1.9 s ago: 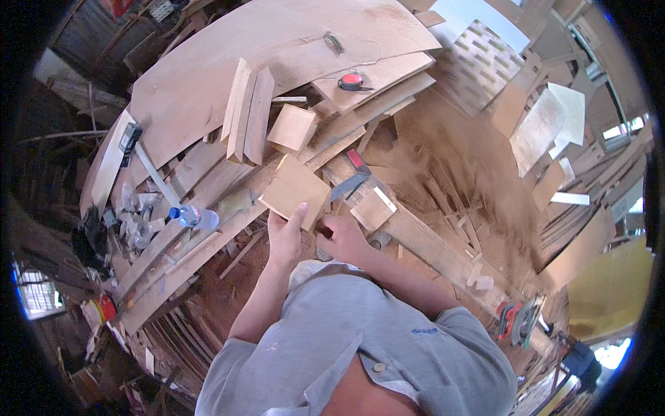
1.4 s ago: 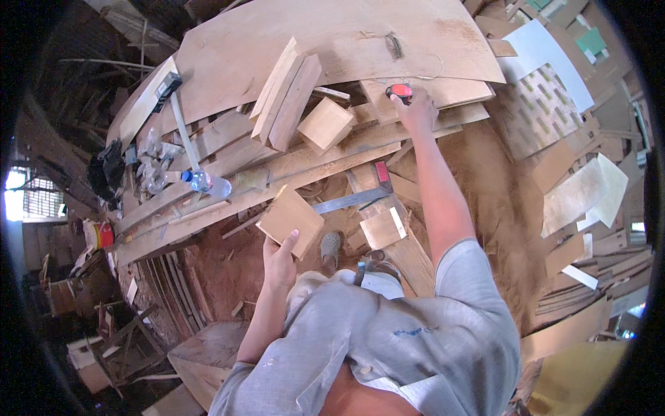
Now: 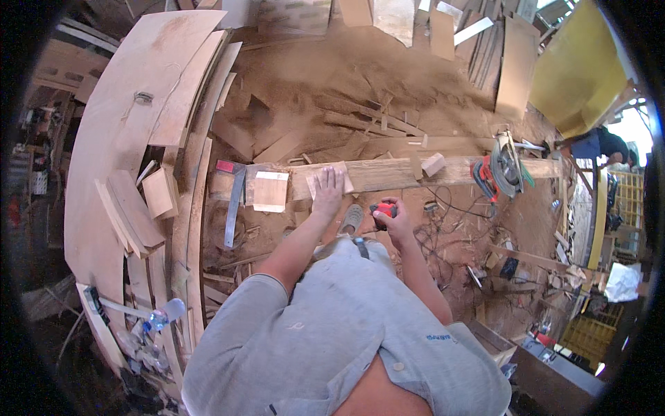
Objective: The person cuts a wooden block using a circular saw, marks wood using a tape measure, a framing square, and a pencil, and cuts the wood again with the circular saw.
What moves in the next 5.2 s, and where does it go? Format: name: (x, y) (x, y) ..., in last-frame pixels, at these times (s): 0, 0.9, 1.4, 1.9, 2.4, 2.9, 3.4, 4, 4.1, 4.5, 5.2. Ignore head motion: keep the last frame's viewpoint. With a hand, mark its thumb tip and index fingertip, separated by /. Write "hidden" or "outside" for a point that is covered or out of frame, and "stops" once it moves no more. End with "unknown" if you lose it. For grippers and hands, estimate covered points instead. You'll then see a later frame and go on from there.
red and black tape measure: (386, 211) (372, 177) (359, 186) (357, 182) stops
dark pencil: hidden hidden hidden (246, 194) (246, 194) (304, 188) (373, 183) (366, 184) (366, 182) (365, 182) (358, 163)
left hand: (336, 191)/(338, 172) (311, 191)/(306, 191) (317, 190)/(307, 186) (327, 188)/(314, 184) (332, 186)/(327, 181) (333, 188)/(329, 180) (324, 188)/(319, 186) (316, 187)/(316, 184) (315, 186)/(316, 183) (316, 185)/(315, 182) (315, 185)/(313, 177)
right hand: (377, 213)/(383, 202) (373, 185)/(368, 172) (368, 195)/(359, 174) (371, 190)/(359, 166) (262, 192)/(253, 192) (243, 204)/(240, 203) (366, 181)/(364, 175) (359, 184)/(359, 181) (359, 183)/(359, 180) (359, 181)/(358, 179) (355, 181)/(358, 171)

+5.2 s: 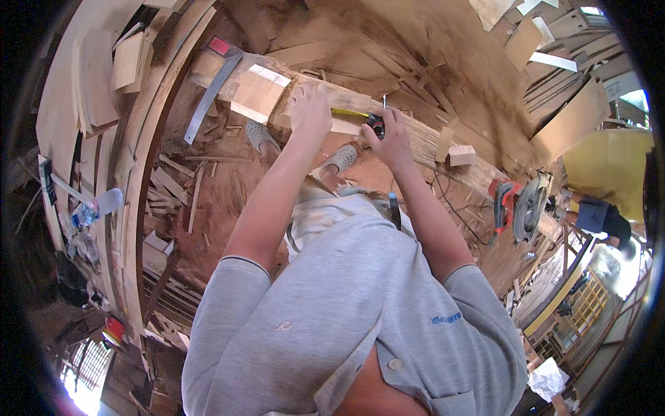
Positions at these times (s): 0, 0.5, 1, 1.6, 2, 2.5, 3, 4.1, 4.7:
red and black tape measure: (376, 125) (406, 131) (414, 137) (414, 137) (414, 137) (414, 137) (394, 136) outside outside
dark pencil: (383, 106) (417, 117) (399, 143) (386, 132) (388, 131) (387, 130) (410, 117) outside (232, 1)
left hand: (319, 106)/(320, 96) (343, 118)/(345, 108) (350, 117)/(346, 110) stops
right hand: (368, 124)/(379, 115) (397, 129)/(403, 124) (387, 132)/(390, 124) (373, 126)/(375, 124) (373, 126)/(375, 123) (374, 124)/(376, 124) (387, 145)/(400, 124) outside (240, 56)/(253, 48)

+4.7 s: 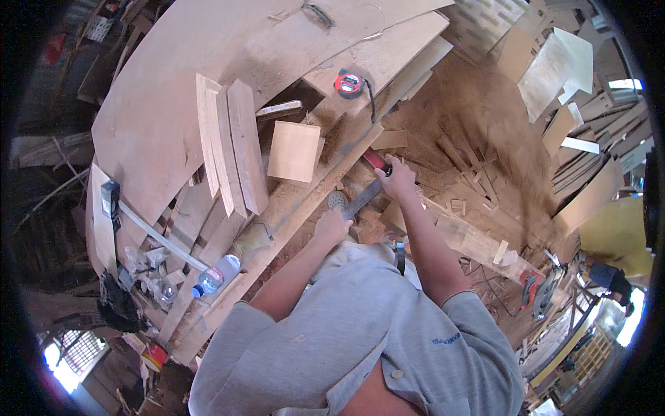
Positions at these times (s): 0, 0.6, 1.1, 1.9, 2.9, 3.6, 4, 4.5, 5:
steel framing square with red handle: (368, 193) (438, 200) (481, 244) (474, 244) stops
dark pencil: (436, 172) (477, 220) (484, 268) (480, 269) (491, 261) (497, 254) (494, 254) (509, 238) (493, 247)
left hand: (350, 217)/(339, 203) (388, 220)/(386, 220) (456, 219)/(452, 209) (457, 211)/(454, 205) (461, 217)/(457, 208) stops
right hand: (380, 167)/(389, 161) (428, 194)/(427, 188) (451, 250)/(451, 245) (448, 260)/(453, 255) (462, 254)/(466, 243) (464, 244)/(468, 232) (461, 248)/(463, 236) (473, 224)/(468, 219) (461, 239)/(458, 234)

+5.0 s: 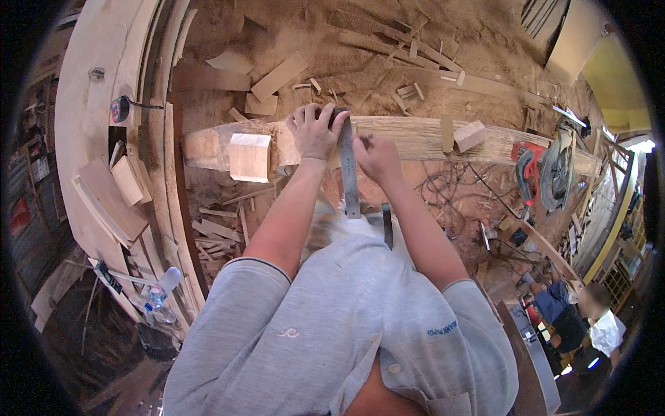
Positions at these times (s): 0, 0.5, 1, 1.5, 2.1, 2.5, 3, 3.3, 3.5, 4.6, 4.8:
steel framing square with red handle: (347, 153) (346, 153) (346, 152) (348, 153) (328, 144) (159, 99) (105, 95) (110, 99) stops
dark pencil: (365, 142) (366, 167) (371, 181) (368, 173) (347, 207) (95, 210) (56, 178) (46, 162) (46, 162) hidden hidden
left hand: (346, 115)/(333, 107) (344, 115)/(332, 108) (344, 115)/(332, 108) (346, 114)/(333, 108) (306, 107)/(297, 105) (167, 160)/(162, 155) (184, 205)/(187, 201) (194, 196)/(196, 192) (209, 193)/(210, 186) (327, 151)/(293, 133) (277, 154)/(235, 145)
right hand: (357, 144)/(355, 139) (358, 163)/(357, 159) (360, 169)/(357, 164) (361, 160)/(359, 153) (347, 191)/(350, 187) (190, 128)/(190, 125) (113, 109)/(111, 96) (134, 85)/(130, 65) (162, 104)/(163, 82) (447, 188)/(448, 180) (450, 185)/(452, 178)

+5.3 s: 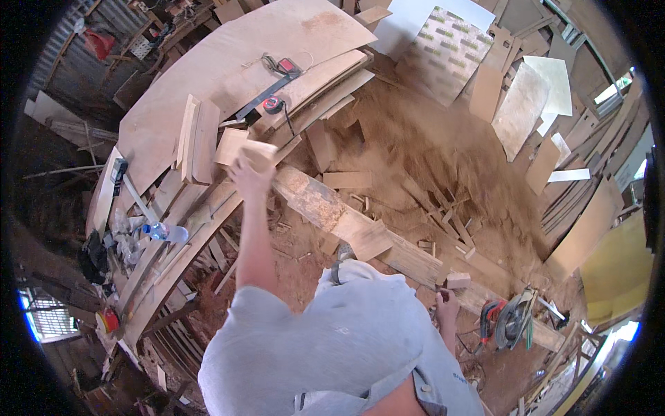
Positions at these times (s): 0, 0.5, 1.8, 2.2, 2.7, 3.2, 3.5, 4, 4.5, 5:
square wooden block: (369, 240) (369, 240) (350, 215) (357, 210) (360, 206) (356, 201) stops
beveled wooden block: (257, 158) (230, 147) (230, 147) (230, 147) hidden hidden hidden hidden hidden hidden
red circular saw: (506, 321) (506, 321) (514, 308) (491, 257) (402, 215) stops
left hand: (273, 167)/(242, 152) (309, 186)/(304, 166) (324, 210)/(307, 228) (331, 207)/(311, 231) (332, 209)/(314, 230) (332, 210)/(315, 233) stops
right hand: (438, 295)/(441, 291) (441, 318)/(448, 316) (503, 316)/(512, 304) (508, 269)/(503, 265) (439, 202)/(425, 217) (435, 186)/(419, 204) (429, 187)/(419, 204) (424, 196)/(423, 204) stops

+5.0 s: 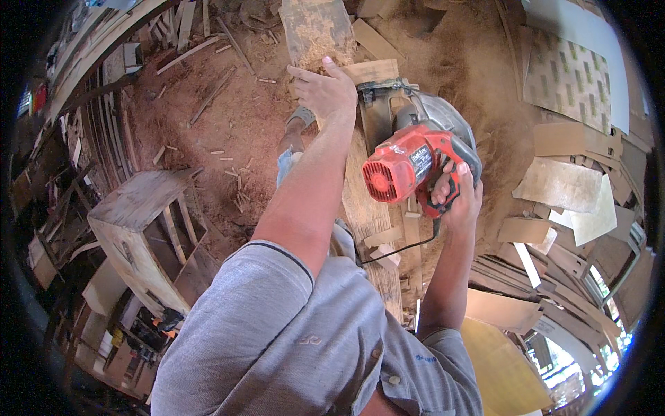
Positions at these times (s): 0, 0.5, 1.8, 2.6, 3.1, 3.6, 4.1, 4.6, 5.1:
left hand: (327, 60)/(287, 72) (326, 60)/(286, 71) (324, 64)/(287, 74) (326, 66)/(287, 76) (328, 68)/(288, 79) (327, 71)/(288, 81) (330, 74)/(288, 83) stops

